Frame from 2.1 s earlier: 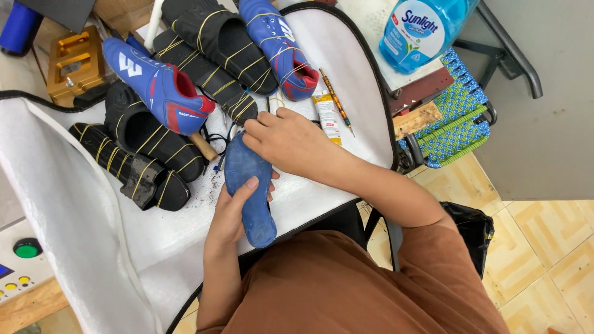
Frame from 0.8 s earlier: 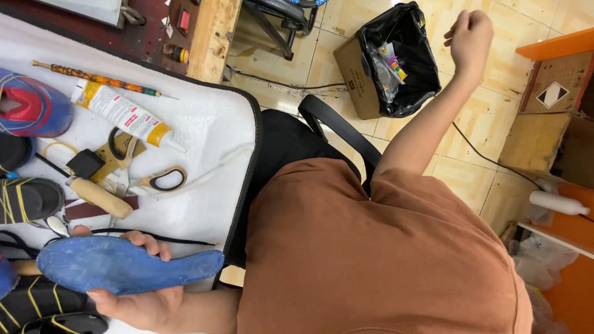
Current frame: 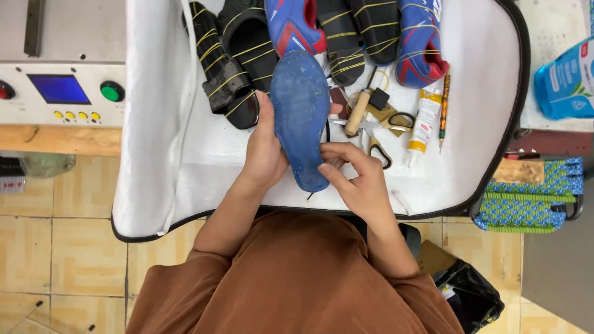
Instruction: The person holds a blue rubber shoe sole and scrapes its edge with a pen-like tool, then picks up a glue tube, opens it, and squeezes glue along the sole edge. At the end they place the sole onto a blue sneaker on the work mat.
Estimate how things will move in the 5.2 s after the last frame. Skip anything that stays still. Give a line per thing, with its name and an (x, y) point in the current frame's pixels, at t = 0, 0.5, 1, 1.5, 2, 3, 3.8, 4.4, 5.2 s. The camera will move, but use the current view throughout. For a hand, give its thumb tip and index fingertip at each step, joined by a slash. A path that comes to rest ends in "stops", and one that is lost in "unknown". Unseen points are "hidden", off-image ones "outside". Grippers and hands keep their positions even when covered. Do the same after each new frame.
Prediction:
blue rubber shoe sole: (301, 116) (318, 110) (303, 128) (317, 138) (326, 152) (333, 147) (374, 111) (364, 65) (358, 59)
left hand: (262, 85)/(311, 85) (270, 88)/(271, 69) (283, 74)/(283, 59) (315, 80)/(320, 80) (320, 81)/(324, 86) (325, 84)/(326, 89) (494, 311)/(451, 280) (336, 122)/(329, 103) (338, 115)/(333, 102)
right hand: (320, 167)/(322, 146) (332, 150)/(335, 146) (325, 164)/(327, 157) (321, 164)/(335, 135) (341, 143)/(333, 161) (344, 144)/(345, 160) (386, 118)/(382, 110) (389, 91)/(380, 78) (354, 97)/(351, 93)

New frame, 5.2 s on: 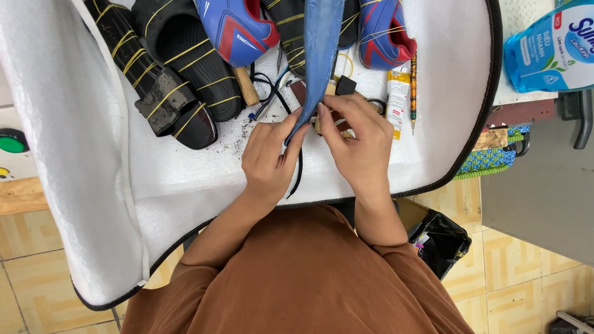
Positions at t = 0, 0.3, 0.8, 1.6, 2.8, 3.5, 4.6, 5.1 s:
blue rubber shoe sole: (320, 56) (318, 51) (317, 49) (299, 63) (327, 63) (327, 66) (327, 68) (299, 50)
left hand: (306, 124)/(300, 112) (304, 125)/(302, 113) (304, 121)/(293, 104) (279, 119)/(276, 97) (297, 118)/(296, 101) (293, 119)/(293, 99) (292, 120)/(292, 101) (280, 115)/(274, 96)
right hand: (323, 103)/(319, 98) (326, 99)/(321, 104) (333, 96)/(327, 105) (348, 157)/(349, 156) (302, 145)/(309, 144) (305, 150)/(312, 147) (303, 150)/(312, 149) (383, 227)/(378, 225)

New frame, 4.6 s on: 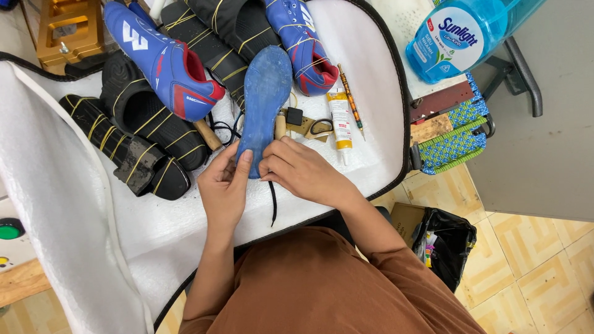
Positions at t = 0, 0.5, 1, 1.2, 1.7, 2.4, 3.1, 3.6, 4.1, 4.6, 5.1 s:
blue rubber shoe sole: (263, 106) (237, 98) (215, 114) (209, 116) (210, 117) (216, 116) (216, 116) (217, 111) (237, 108) (260, 104) (269, 110)
left hand: (246, 154)/(243, 138) (234, 152)/(227, 138) (234, 160)/(218, 150) (233, 162)/(215, 152) (229, 158)/(210, 149) (234, 158)/(218, 146) (234, 157)/(216, 146) (237, 156)/(219, 144) (250, 164)/(233, 147) (238, 163)/(233, 161) (235, 161)/(233, 161)
right hand: (261, 176)/(268, 173) (345, 225)/(342, 225) (480, 214)/(529, 209) (329, 173)/(318, 163) (242, 170)/(240, 166) (246, 174)/(248, 171) (238, 176)/(238, 173) (240, 182)/(244, 179) (272, 152)/(262, 137) (259, 164)/(259, 156) (255, 173)/(257, 168)

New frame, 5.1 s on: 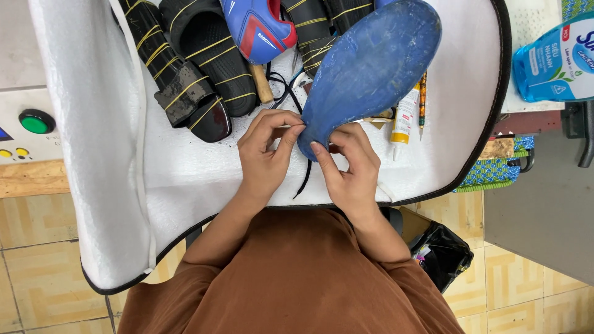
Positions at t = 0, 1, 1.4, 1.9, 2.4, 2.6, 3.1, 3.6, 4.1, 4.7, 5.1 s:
blue rubber shoe sole: (357, 76) (317, 79) (294, 76) (294, 79) (297, 79) (298, 77) (302, 80) (311, 81) stops
yellow and white glue tube: (405, 114) (405, 114) (405, 114) (429, 120) (460, 125) (453, 125) (443, 128) (386, 144) (335, 169) (335, 178) (333, 185)
left hand: (300, 122)/(298, 122) (263, 116)/(279, 82) (300, 116)/(301, 112) (297, 125)/(300, 113) (303, 122)/(305, 115) (304, 120)/(306, 109) (305, 124)/(306, 109) (307, 113)/(288, 85) (342, 182)/(343, 168) (331, 180)/(332, 174) (332, 187)/(335, 185)
right hand: (316, 141)/(321, 137) (319, 144)/(318, 133) (401, 123)/(422, 108) (445, 139)/(457, 117) (427, 135)/(439, 105) (443, 127)/(434, 109) (471, 120)/(434, 109) (418, 139)/(388, 129) (346, 180)/(338, 172) (337, 186)/(340, 172) (341, 185)/(340, 184)

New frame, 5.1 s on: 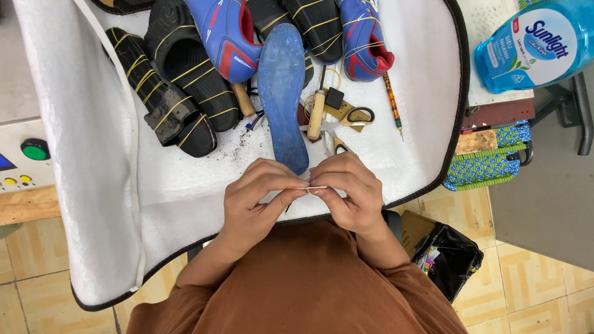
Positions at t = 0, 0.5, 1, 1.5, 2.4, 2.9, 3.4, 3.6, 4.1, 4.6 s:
yellow and white glue tube: (311, 187) (309, 190) (308, 186) (317, 183) (316, 191) (313, 191) (290, 165) (295, 161) (303, 110) (300, 26)
left hand: (304, 188)/(304, 184) (303, 194)/(291, 172) (304, 188)/(295, 180) (307, 195)/(291, 178) (314, 201)/(293, 175) (313, 197)/(300, 179) (278, 153)/(236, 132) (298, 166)/(274, 130) (298, 86)/(273, 52) outside
right hand: (311, 184)/(311, 184) (310, 190)/(312, 190) (312, 189)/(312, 189) (319, 197)/(318, 196) (323, 197)/(332, 203) (319, 204)/(322, 212) (293, 190)/(295, 152) (301, 170)/(302, 154) (303, 85)/(310, 96) outside/(311, 5)

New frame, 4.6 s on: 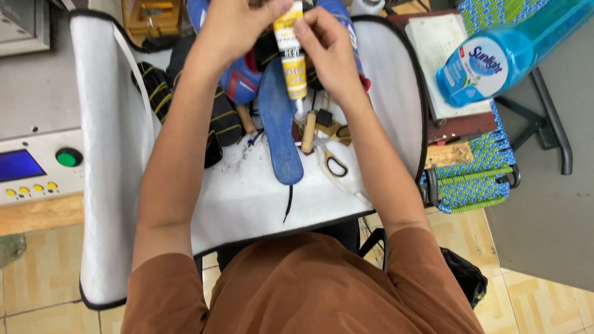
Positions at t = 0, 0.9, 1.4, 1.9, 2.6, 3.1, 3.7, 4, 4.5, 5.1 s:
yellow and white glue tube: (292, 52) (327, 38) (328, 34) (320, 40) (316, 25) (318, 28) (311, 40) (301, 47) (304, 47) (323, 33)
left hand: (285, 2)/(275, 3) (324, 22)/outside (323, 22)/(325, 3) (319, 26)/(317, 18) (307, 7)/(304, 6) (305, 16)/(307, 16) (300, 31)/(304, 34) (295, 45)/(301, 50) (294, 45)/(302, 50) (316, 31)/(313, 30)
right hand: (297, 25)/(299, 36) (326, 25)/outside (328, 21)/(332, 4) (322, 23)/(324, 17) (312, 29)/(317, 8) (307, 31)/(315, 20) (308, 38)/(310, 25) (298, 46)/(303, 39) (296, 46)/(304, 15) (317, 31)/(320, 24)

